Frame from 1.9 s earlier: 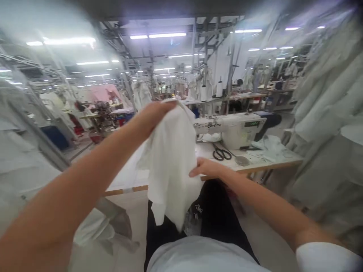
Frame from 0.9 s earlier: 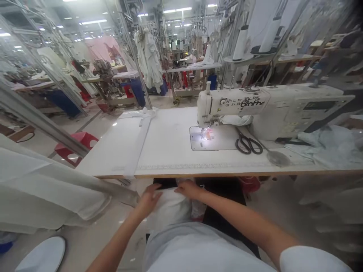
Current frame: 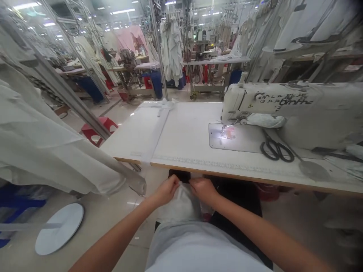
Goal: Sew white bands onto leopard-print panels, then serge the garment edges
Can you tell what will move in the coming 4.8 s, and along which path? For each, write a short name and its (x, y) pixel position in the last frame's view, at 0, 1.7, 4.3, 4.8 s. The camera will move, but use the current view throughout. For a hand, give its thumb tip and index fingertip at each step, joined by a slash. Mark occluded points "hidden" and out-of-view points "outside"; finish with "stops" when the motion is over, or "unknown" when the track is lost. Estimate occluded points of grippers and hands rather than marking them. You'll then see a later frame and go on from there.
white leopard-print fabric panel: hidden (178, 144) (200, 149) (200, 149)
stack of white leopard-print panels: (180, 206) (191, 199) hidden hidden
left hand: (178, 184)/(178, 185) (180, 172)/(184, 167) unknown
right hand: (191, 185)/(188, 186) (209, 94)/(202, 100) unknown

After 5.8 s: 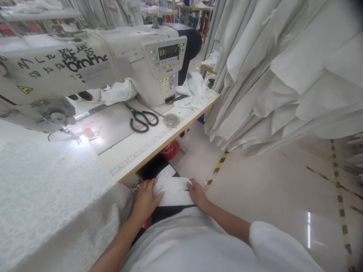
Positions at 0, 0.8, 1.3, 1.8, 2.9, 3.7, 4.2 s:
white leopard-print fabric panel: (51, 200) (51, 200) (51, 200) (51, 200) (51, 220) (51, 219) (46, 218)
white fabric band: (173, 190) (172, 191) (173, 175) (53, 203) (103, 194) (102, 188) (99, 185)
bunch of white fabric bands: (169, 181) (175, 192) stops
left hand: (161, 191)/(157, 179) (148, 194)/(151, 191) (159, 189)/(152, 172) outside (69, 156)/(73, 158) (73, 159)/(83, 160) (78, 161)/(81, 151)
right hand: (188, 182)/(187, 184) (190, 174)/(192, 175) (187, 159)/(191, 161) (96, 226)/(95, 232) (122, 213)/(128, 222) (122, 209)/(128, 218) (118, 207)/(129, 211)

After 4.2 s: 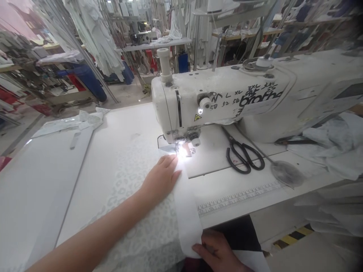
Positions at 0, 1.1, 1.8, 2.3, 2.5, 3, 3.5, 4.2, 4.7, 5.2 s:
white leopard-print fabric panel: (145, 212) (142, 207) (142, 201) (142, 200) (135, 216) (132, 212) (133, 200) (133, 191) (139, 219) (143, 216)
white fabric band: (186, 204) (187, 200) (188, 203) (188, 201) (187, 209) (182, 207) (182, 191) (185, 190) (194, 218) (197, 221)
left hand: (179, 170)/(181, 159) (178, 167)/(179, 155) (183, 198)/(181, 181) (182, 198)/(182, 181) (180, 199)/(185, 187) (179, 189)/(180, 174) (173, 155)/(171, 149) (190, 252)/(202, 239) outside outside
right hand: (196, 245)/(203, 257) (200, 249)/(199, 259) (206, 263)/outside (209, 268)/(205, 264) outside/(201, 271) (200, 237)/(195, 249) (189, 181)/(183, 188) (203, 253)/(196, 230) outside/(208, 257) outside

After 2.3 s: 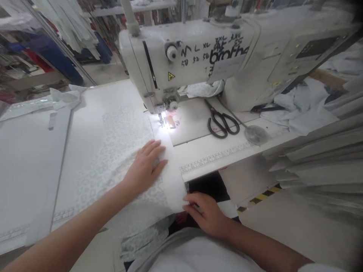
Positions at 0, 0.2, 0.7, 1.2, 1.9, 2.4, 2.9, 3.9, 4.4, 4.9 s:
white leopard-print fabric panel: (128, 166) (122, 179) (119, 175) (120, 167) (118, 160) (125, 180) (129, 179) (129, 176) (125, 177) (121, 167)
white fabric band: (170, 165) (169, 170) (165, 168) (165, 158) (168, 157) (174, 175) (177, 177) (177, 174) (181, 184) (176, 186)
left hand: (165, 162)/(165, 150) (163, 163)/(168, 155) (162, 156)/(163, 144) (156, 128)/(154, 124) (171, 198)/(182, 189) (180, 232)/(194, 224) (191, 235)/(201, 232) (196, 238)/(205, 235) (173, 190)/(179, 184) (166, 178)/(168, 160)
right hand: (187, 209)/(184, 207) (193, 209)/(180, 209) (179, 186)/(175, 195) (171, 148)/(165, 154) (184, 201)/(179, 187) (193, 214)/(188, 203) (200, 237)/(206, 238) (207, 230)/(211, 242) (206, 237)/(202, 240) (202, 232)/(198, 243)

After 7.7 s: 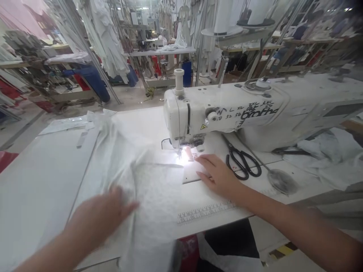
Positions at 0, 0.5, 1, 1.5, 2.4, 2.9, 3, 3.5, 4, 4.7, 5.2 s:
white leopard-print fabric panel: (133, 185) (127, 202) (131, 195) (135, 196) (137, 199) (119, 221) (112, 230) (112, 243) (111, 237) (105, 237) (109, 233)
white fabric band: (136, 140) (124, 160) (124, 157) (127, 153) (121, 154) (126, 180) (127, 190) (149, 213) (146, 203) (142, 200) (147, 209)
black scissors: (240, 161) (240, 161) (240, 161) (240, 161) (240, 157) (245, 267) outside outside outside outside outside
left hand: (134, 207)/(117, 212) (180, 178)/(183, 168) (180, 180)/(184, 166) (178, 168)/(182, 157) (172, 146)/(170, 144) unknown
right hand: (199, 172)/(192, 160) (191, 186)/(186, 174) (193, 176)/(185, 169) (192, 170)/(185, 160) (245, 166)/(249, 165) outside/(236, 256) outside/(234, 264) outside outside outside outside

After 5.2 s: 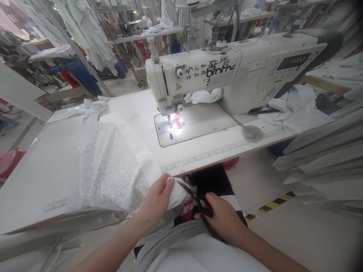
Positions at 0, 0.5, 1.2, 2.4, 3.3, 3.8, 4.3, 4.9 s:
white leopard-print fabric panel: (116, 166) (115, 168) (111, 164) (114, 160) (118, 164) (115, 177) (159, 231) (151, 231)
white fabric band: (142, 155) (138, 141) (130, 137) (142, 142) (147, 151) (143, 160) hidden hidden
black scissors: (200, 204) (216, 167) (217, 119) stops
left hand: (176, 177)/(178, 182) (157, 145)/(159, 148) (159, 151)/(162, 147) (177, 171)/(180, 168) (175, 190)/(176, 198) (171, 202)/(183, 199) (128, 257)/(131, 255) (145, 219)/(139, 227)
right hand: (198, 211)/(209, 212) (213, 176)/(220, 169) (179, 186)/(171, 184) (183, 166)/(186, 169) (185, 162)/(195, 174) (186, 188)/(178, 191) (198, 210)/(196, 214) (167, 201)/(170, 206)

